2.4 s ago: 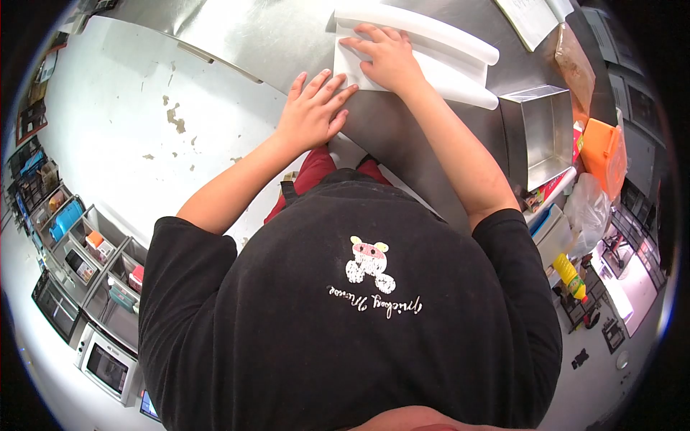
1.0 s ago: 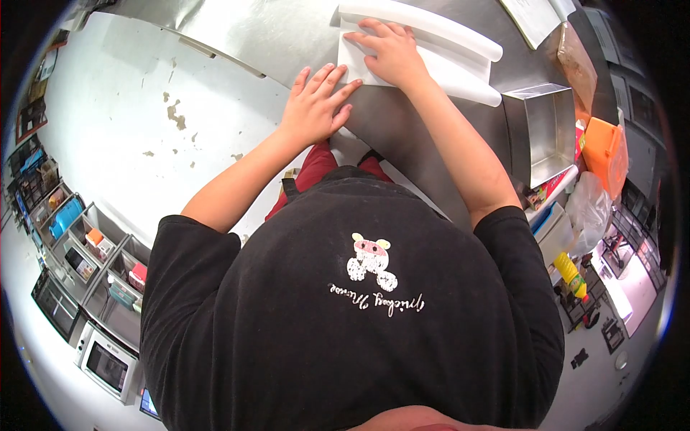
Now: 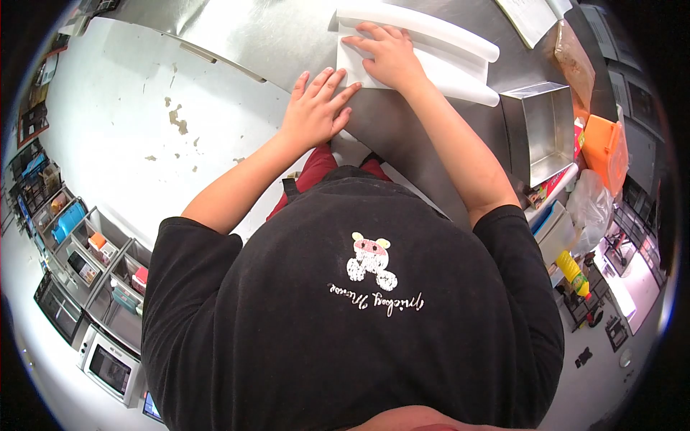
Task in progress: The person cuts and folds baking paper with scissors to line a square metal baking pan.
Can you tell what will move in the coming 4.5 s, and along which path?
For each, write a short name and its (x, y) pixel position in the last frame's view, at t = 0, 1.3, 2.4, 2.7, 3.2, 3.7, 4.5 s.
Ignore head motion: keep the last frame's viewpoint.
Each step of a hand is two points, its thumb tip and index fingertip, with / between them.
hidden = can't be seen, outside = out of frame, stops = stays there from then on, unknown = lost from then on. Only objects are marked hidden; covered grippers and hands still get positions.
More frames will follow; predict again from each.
white baking paper sheet: (420, 53) (419, 61) (424, 65) (422, 46) (416, 50) (415, 58) (408, 60)
right hand: (368, 57)/(345, 42) (454, 132)/(479, 111) (410, 98)/(410, 83) (405, 72)/(405, 54) (404, 69)/(398, 52) (396, 60)/(381, 35) (391, 65)/(380, 40)

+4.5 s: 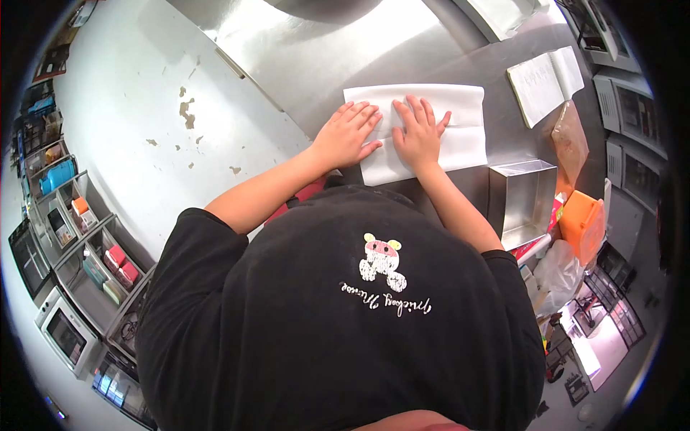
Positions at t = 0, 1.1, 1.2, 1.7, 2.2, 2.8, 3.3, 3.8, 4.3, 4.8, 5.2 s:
left hand: (378, 143)/(378, 115) (377, 135)/(376, 110) (375, 134)/(374, 109) (355, 122)/(355, 97) stops
right hand: (400, 129)/(397, 105) (383, 115)/(376, 98) (382, 116)/(376, 99) (381, 119)/(373, 100) (385, 117)/(374, 99) (388, 117)/(374, 97) (387, 117)/(373, 98) (387, 117)/(373, 97) (386, 117)/(374, 98) (386, 116)/(374, 99) (375, 116)/(369, 92)

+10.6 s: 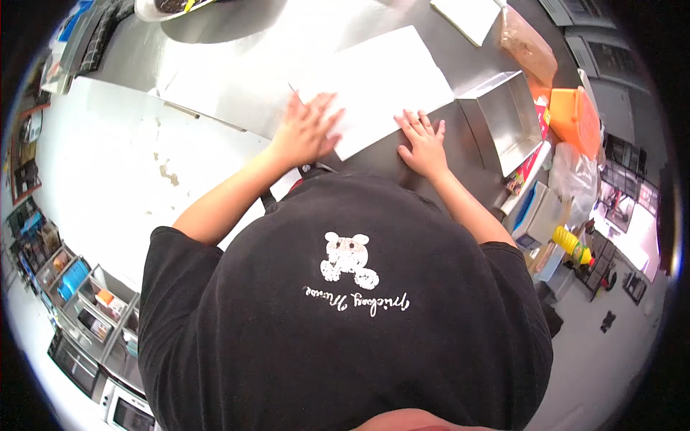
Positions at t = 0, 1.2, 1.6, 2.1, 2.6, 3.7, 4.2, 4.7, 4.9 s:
white baking paper sheet: (373, 91) (346, 80) (398, 136) (416, 134) (397, 117) (389, 89) (393, 82) (392, 83) (398, 85)
yellow-handled scissors: hidden hidden hidden hidden (500, 235) (435, 202) (423, 202) (425, 203) (431, 201)
left hand: (336, 131)/(337, 103) (306, 37)/outside (435, 170)/(445, 163) (435, 163)/(433, 163) (424, 150)/(425, 153) (422, 136)/(423, 139) (421, 134)/(422, 138) (420, 136)/(421, 142) (422, 140)/(423, 146)
right hand: (403, 147)/(397, 118) (422, 122)/(418, 124) (446, 148)/(440, 148) (489, 236)/(495, 227) (495, 245)/(502, 243) (426, 232)/(428, 223) (415, 234)/(415, 225) (416, 235)/(415, 226) (424, 231)/(420, 222)

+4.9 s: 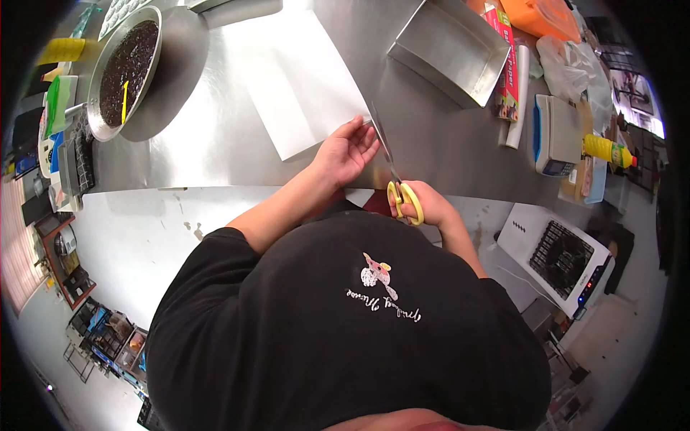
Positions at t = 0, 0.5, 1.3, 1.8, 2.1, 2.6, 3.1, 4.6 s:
white baking paper sheet: (299, 83) (308, 84) (315, 73) (315, 71) (315, 71) (315, 70) (314, 68) (321, 76)
yellow-handled scissors: (395, 176) (392, 166) (390, 153) (390, 151) (389, 149) (388, 150) (385, 150) (397, 154)
left hand: (356, 119)/(360, 123) (363, 120)/(369, 126) (367, 111)/(372, 116) (366, 108)/(371, 114) (366, 108)/(370, 113) (365, 107)/(368, 113) (363, 106)/(367, 111) (369, 117)/(374, 120)
right hand: (398, 212)/(394, 203) (392, 201)/(384, 199) (391, 186)/(383, 191) (387, 185)/(380, 189) (391, 182)/(381, 188) (387, 178)/(381, 187) (383, 177)/(380, 187) (397, 185)/(394, 191)

